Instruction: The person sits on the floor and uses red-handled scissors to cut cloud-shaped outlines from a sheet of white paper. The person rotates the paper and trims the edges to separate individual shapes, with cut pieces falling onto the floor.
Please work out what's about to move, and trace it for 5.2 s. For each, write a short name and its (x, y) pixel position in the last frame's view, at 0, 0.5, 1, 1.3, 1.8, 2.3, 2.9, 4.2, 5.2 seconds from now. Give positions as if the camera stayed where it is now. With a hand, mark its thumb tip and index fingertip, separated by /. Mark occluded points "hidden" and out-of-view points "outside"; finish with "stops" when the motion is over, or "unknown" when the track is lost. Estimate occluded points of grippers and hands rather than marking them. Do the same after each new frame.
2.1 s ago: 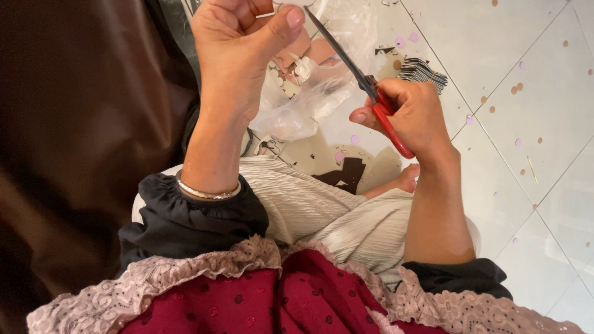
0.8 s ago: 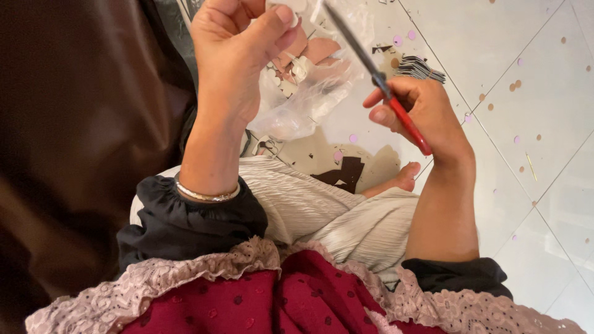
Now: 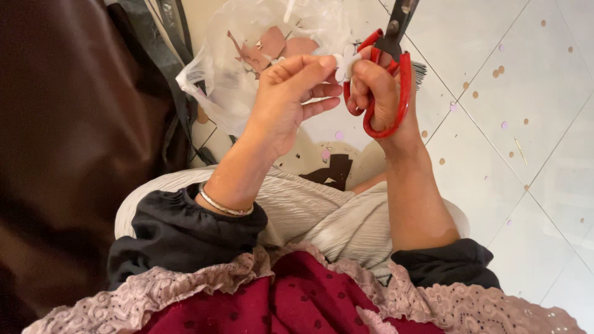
red-handled scissors: (389, 48) (381, 51) (375, 55) (377, 54) (358, 60) (331, 81) (325, 79) (331, 82) (343, 89)
white flower-shaped paper cutout: (345, 64) (333, 57) (332, 68) (335, 73) (293, 36) (246, 2) (249, 0) (255, 1) (260, 11)
left hand: (323, 58)/(329, 71) (325, 62)/(327, 57) (309, 54)/(317, 65) (326, 70)/(325, 64) (288, 41)/(288, 31) (239, 6)/(236, 5) (249, 3)/outside (253, 10)/(248, 1) (261, 18)/(258, 19)
right hand: (364, 62)/(362, 66) (358, 67)/(351, 71) (352, 74)/(350, 82) (352, 70)/(351, 84) (344, 84)/(337, 78) (312, 114)/(333, 104) (305, 111)/(324, 108) (327, 120)/(328, 111) (337, 126)/(341, 117)

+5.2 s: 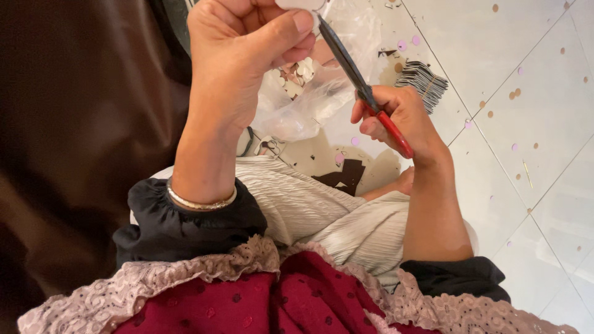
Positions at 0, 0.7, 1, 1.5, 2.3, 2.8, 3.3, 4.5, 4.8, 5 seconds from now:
red-handled scissors: (367, 93) (361, 93) (358, 89) (358, 97) (358, 103) (360, 103) (366, 100) (368, 84) (367, 87) (367, 90)
white flower-shaped paper cutout: (301, 6) (296, 5) (284, 1) (287, 13) (288, 25) (290, 27) (296, 27) (348, 46) (351, 47) (358, 50)
left hand: (301, 12)/(298, 14) (299, 14)/(296, 9) (288, 8)/(286, 13) (293, 23)/(290, 19) (293, 34)/(290, 24) (293, 39)/(290, 26) (300, 38)/(296, 24) (340, 45)/(337, 34) (349, 44)/(340, 38) (354, 54)/(341, 52)
right hand: (360, 129)/(360, 122) (349, 126)/(356, 122) (339, 119)/(359, 115) (345, 128)/(357, 128) (346, 132)/(363, 135) (350, 136)/(364, 135) (353, 133)/(370, 129) (386, 126)/(333, 104) (387, 128)/(331, 112) (388, 129)/(332, 112)

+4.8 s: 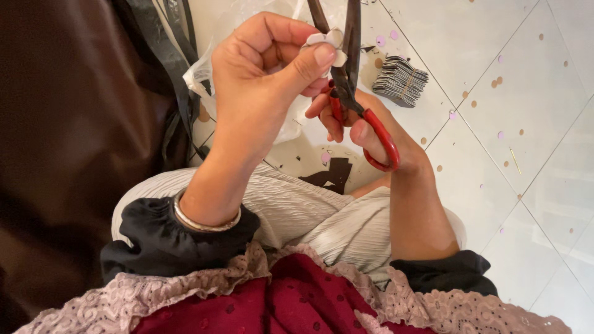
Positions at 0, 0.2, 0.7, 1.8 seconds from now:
white flower-shaped paper cutout: (326, 48) (333, 51) (338, 48) (344, 56)
left hand: (323, 46)/(313, 40) (328, 55)/(315, 54) (335, 58)/(324, 65) (340, 63)/(329, 61)
right hand: (366, 130)/(313, 114) (367, 131)/(313, 115) (331, 132)/(320, 119) (329, 125)/(315, 114)

